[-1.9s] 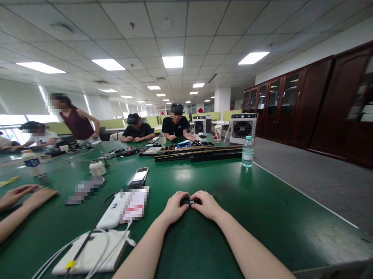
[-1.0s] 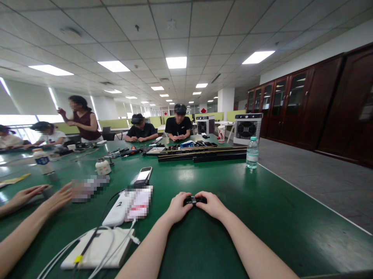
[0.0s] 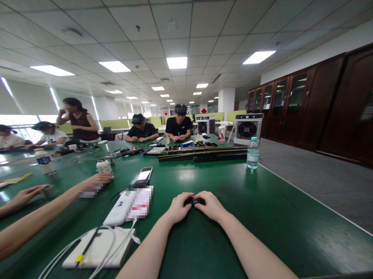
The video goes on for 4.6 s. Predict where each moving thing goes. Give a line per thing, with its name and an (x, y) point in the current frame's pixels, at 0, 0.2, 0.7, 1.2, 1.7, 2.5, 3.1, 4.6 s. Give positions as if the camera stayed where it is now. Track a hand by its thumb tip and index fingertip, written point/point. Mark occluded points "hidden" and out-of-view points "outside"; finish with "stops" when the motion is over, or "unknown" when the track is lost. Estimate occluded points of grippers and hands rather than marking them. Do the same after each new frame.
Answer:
small silver mouse scroll wheel: (195, 201) (195, 201) (195, 196) (203, 188) hidden hidden hidden (195, 202)
right hand: (197, 206)/(193, 200) (196, 205)/(193, 200) (198, 199)/(195, 195) (202, 189)/(202, 186) (205, 186)/(205, 184) (204, 187)/(205, 184) (197, 199)/(194, 195) (199, 205)/(194, 198)

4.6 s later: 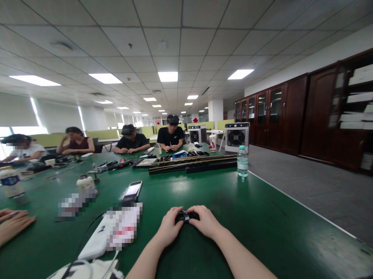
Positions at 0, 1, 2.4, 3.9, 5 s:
small silver mouse scroll wheel: (187, 218) (186, 218) (191, 205) (191, 205) (188, 215)
right hand: (191, 222)/(186, 214) (190, 223)/(186, 214) (192, 208)/(192, 205) (193, 208)/(191, 203) (188, 222)/(183, 217)

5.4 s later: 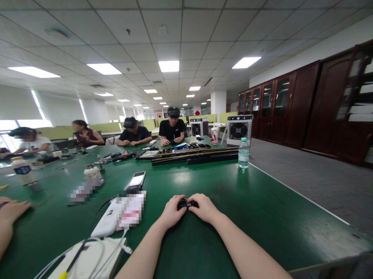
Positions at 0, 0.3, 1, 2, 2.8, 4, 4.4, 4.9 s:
right hand: (190, 208)/(186, 203) (190, 209)/(186, 203) (190, 203)/(187, 199) (199, 187)/(198, 184) (203, 185)/(203, 184) (192, 200)/(188, 196) (191, 208)/(187, 205) (193, 209)/(188, 201)

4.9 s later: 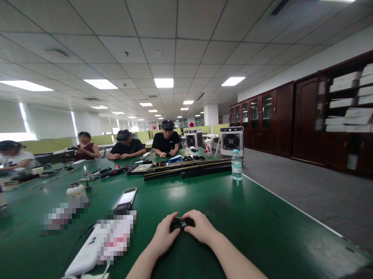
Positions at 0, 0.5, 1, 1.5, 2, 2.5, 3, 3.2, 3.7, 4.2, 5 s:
small silver mouse scroll wheel: (184, 224) (183, 224) (184, 226) (184, 223) (191, 209) (193, 207) (195, 205) (195, 204) (190, 206) (183, 218) (184, 224)
right hand: (187, 230)/(181, 220) (187, 229)/(182, 219) (185, 231)/(181, 225) (185, 226)/(181, 223) (192, 211)/(191, 206) (198, 203)/(195, 201) (196, 205)/(196, 201) (196, 205)/(195, 203) (190, 208)/(189, 204) (185, 221)/(181, 217) (189, 229)/(183, 220)

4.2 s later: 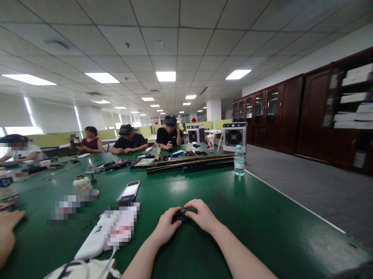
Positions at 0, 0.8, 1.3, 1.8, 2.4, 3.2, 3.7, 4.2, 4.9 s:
small silver mouse scroll wheel: (185, 211) (186, 216) (185, 217) (186, 219) (185, 216) (196, 198) hidden hidden (184, 210)
right hand: (187, 213)/(183, 209) (190, 221)/(184, 213) (190, 220)/(184, 213) (186, 222)/(184, 215) (187, 220)/(184, 215) (196, 200)/(194, 196) (201, 196)/(200, 191) (196, 200)/(197, 194) (186, 213)/(184, 208)

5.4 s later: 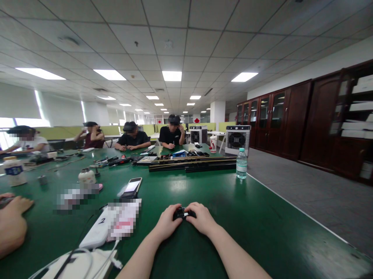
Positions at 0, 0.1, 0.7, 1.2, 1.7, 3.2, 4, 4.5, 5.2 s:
small silver mouse scroll wheel: (186, 214) (186, 214) (185, 214) (186, 214) (186, 215) (190, 204) hidden hidden (190, 204)
right hand: (188, 218)/(183, 213) (189, 218)/(183, 212) (191, 218)/(185, 208) (190, 218)/(185, 209) (188, 219)/(184, 213) (192, 207)/(190, 203) (200, 197)/(199, 193) (200, 197)/(200, 193) (191, 206)/(189, 202)

